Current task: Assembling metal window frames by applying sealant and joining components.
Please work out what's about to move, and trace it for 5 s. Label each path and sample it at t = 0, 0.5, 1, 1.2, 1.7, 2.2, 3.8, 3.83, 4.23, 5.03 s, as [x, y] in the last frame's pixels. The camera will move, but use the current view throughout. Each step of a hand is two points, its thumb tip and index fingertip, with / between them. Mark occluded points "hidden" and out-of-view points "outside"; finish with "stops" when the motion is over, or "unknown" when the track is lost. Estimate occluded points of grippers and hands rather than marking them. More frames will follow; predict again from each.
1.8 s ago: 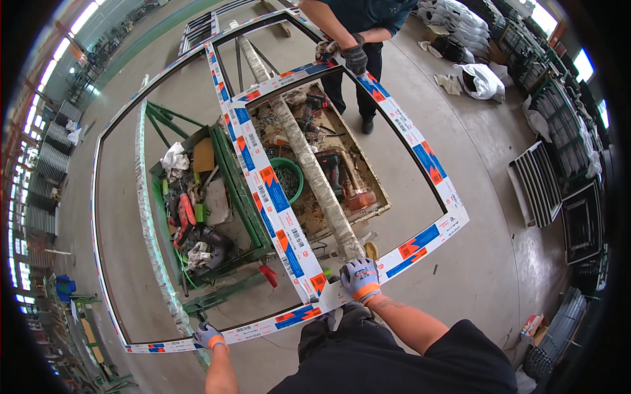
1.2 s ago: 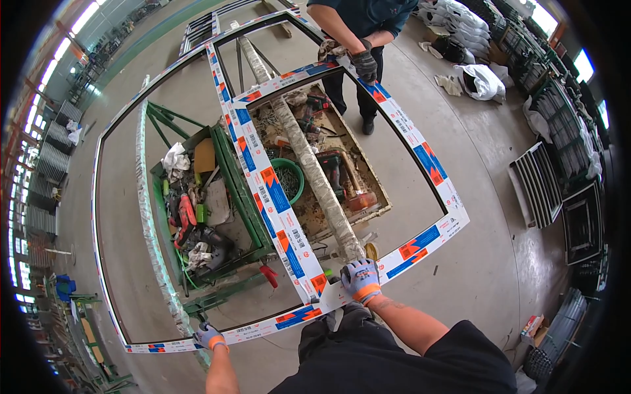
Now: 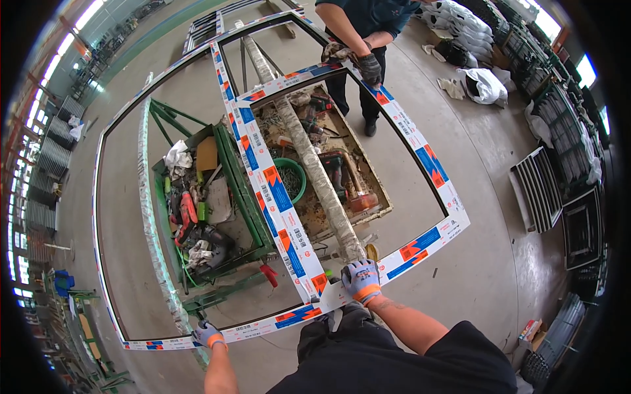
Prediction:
right hand: [343, 275]/[349, 272] [391, 243]/[394, 243] [392, 238]/[396, 242] stops

